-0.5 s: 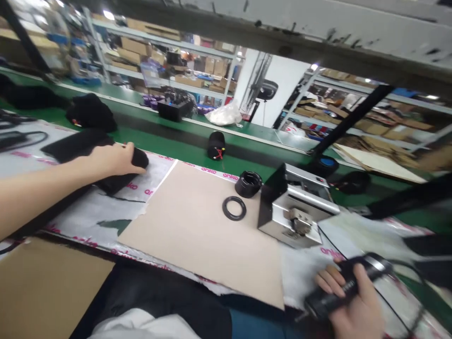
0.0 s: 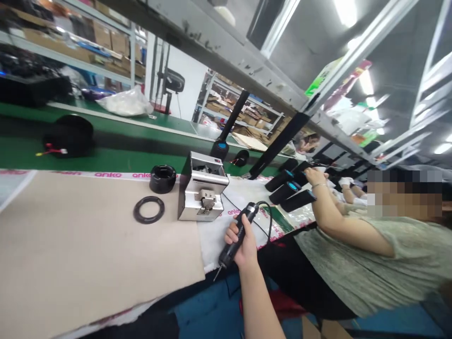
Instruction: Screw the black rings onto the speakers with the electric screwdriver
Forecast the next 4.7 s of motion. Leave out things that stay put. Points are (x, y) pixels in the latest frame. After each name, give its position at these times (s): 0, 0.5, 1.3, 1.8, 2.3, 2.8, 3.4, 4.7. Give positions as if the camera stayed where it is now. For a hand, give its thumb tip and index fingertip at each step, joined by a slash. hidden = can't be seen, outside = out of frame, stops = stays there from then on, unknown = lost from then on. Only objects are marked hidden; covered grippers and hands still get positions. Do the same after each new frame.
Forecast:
black electric screwdriver: (237, 237) (240, 235) (128, 240) (116, 251) (111, 266) (164, 257) (137, 206) (80, 260)
black cylindrical speaker with blue end: hidden hidden (50, 252) (46, 255) (41, 272) (38, 276) (2, 279) (51, 278)
black plastic ring: (149, 210) (149, 210) (149, 210) (149, 210) (149, 210) (149, 210) (139, 216) (22, 279)
right hand: (241, 212)/(234, 219) (240, 216)/(238, 220) (65, 270)/(109, 222) (38, 308)/(96, 232) (65, 279)/(96, 238) (136, 242)/(152, 232) (142, 225)/(141, 204) (53, 311)/(62, 255)

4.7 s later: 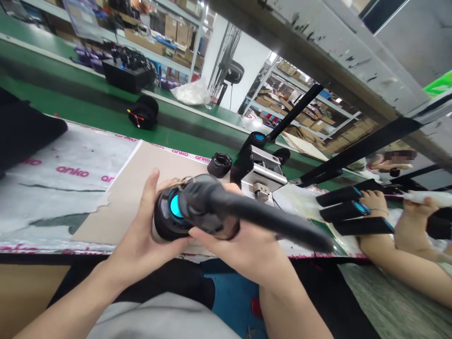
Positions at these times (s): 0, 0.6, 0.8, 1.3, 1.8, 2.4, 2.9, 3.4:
black electric screwdriver: (205, 207) (219, 189) (217, 189) (210, 187) (209, 188) (211, 189) (198, 185) (328, 197)
black cylindrical speaker with blue end: (174, 213) (180, 208) (180, 208) (179, 207) (180, 207) (181, 207) (179, 208) (175, 211)
left hand: (192, 235)/(156, 168) (193, 229)/(158, 167) (195, 231)/(160, 166) (194, 229)/(165, 169) (186, 237)/(165, 168) (189, 240)/(181, 178) (193, 225)/(181, 183) (190, 226)/(177, 180)
right hand: (193, 231)/(197, 201) (186, 238)/(197, 174) (185, 237)/(195, 179) (186, 232)/(195, 182) (189, 229)/(196, 185) (184, 233)/(194, 184) (189, 229)/(194, 187) (325, 182)/(307, 177)

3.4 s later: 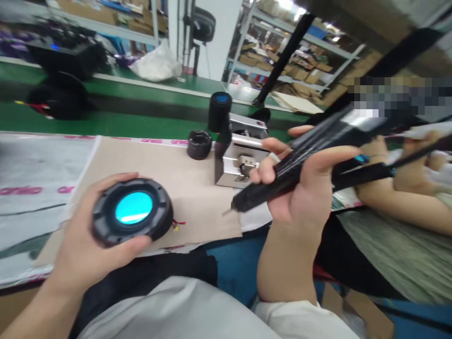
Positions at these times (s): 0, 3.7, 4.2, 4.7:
black cylindrical speaker with blue end: (134, 213) (215, 189) (212, 198) (216, 191)
black plastic ring: (132, 209) (216, 184) (213, 190) (216, 185)
left hand: (157, 225)/(133, 177) (231, 200)/(217, 163) (231, 198)/(217, 165) (228, 202)/(216, 164)

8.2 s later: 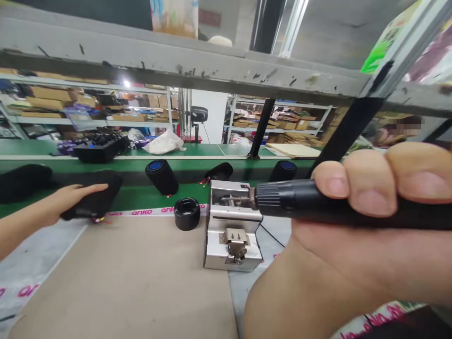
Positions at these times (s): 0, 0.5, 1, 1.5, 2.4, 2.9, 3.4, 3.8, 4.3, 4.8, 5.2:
black electric screwdriver: hidden hidden (272, 139) (169, 220) (184, 237) (165, 235) (186, 301) (154, 316) (122, 320) outside (78, 325)
black cylindrical speaker with blue end: (162, 177) (162, 177) (102, 226) outside outside outside outside outside outside outside outside
black plastic ring: (186, 206) (186, 206) (186, 206) (186, 206) (186, 206) (172, 240) (160, 275) (142, 283) (137, 269) (76, 324) (97, 321)

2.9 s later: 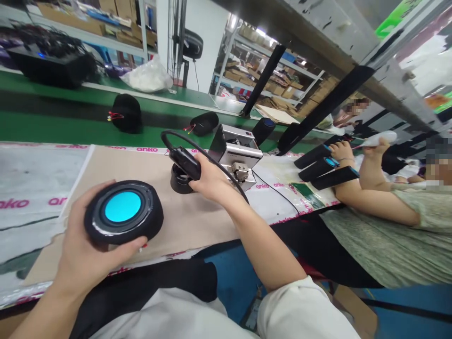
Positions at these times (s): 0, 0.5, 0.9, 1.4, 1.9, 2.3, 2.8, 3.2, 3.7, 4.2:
black electric screwdriver: (187, 164) (234, 188) (233, 183) (228, 176) (164, 207) (177, 192) (195, 189) (194, 192) (212, 180) (196, 193)
black cylindrical speaker with blue end: (125, 214) (125, 213) (136, 209) (143, 211) (148, 214) (152, 216) (160, 215) stops
black plastic ring: (184, 173) (193, 187) (186, 188) (182, 179) (145, 208) (155, 210) (163, 209) (165, 209) (175, 198) (165, 208)
left hand: (142, 228)/(108, 178) (142, 227)/(111, 172) (156, 221)/(126, 180) (154, 231)/(121, 179) unknown
right hand: (194, 185)/(187, 162) (206, 208)/(214, 188) (195, 213)/(207, 186) (179, 208)/(198, 180) (149, 236)/(149, 200) (140, 258)/(153, 181) (163, 244)/(173, 175) (161, 243)/(172, 178) (168, 239)/(184, 174) (162, 247)/(174, 178)

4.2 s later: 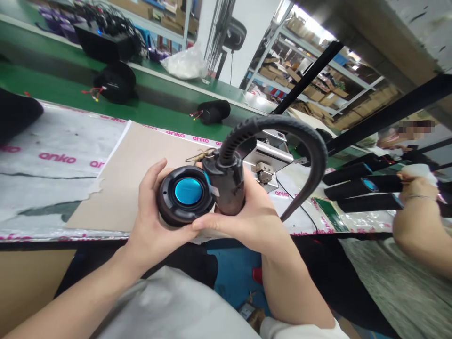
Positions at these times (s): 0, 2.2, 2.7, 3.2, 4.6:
black electric screwdriver: (227, 183) (227, 216) (229, 208) (226, 209) (210, 172)
black cylindrical speaker with blue end: (186, 197) hidden hidden hidden (177, 189)
black plastic ring: (187, 192) (223, 209) (218, 211) (215, 213) (178, 185)
right hand: (187, 226)/(206, 164) (230, 226)/(226, 207) (229, 223)/(220, 197) (222, 228)/(222, 197) (182, 213)/(188, 158)

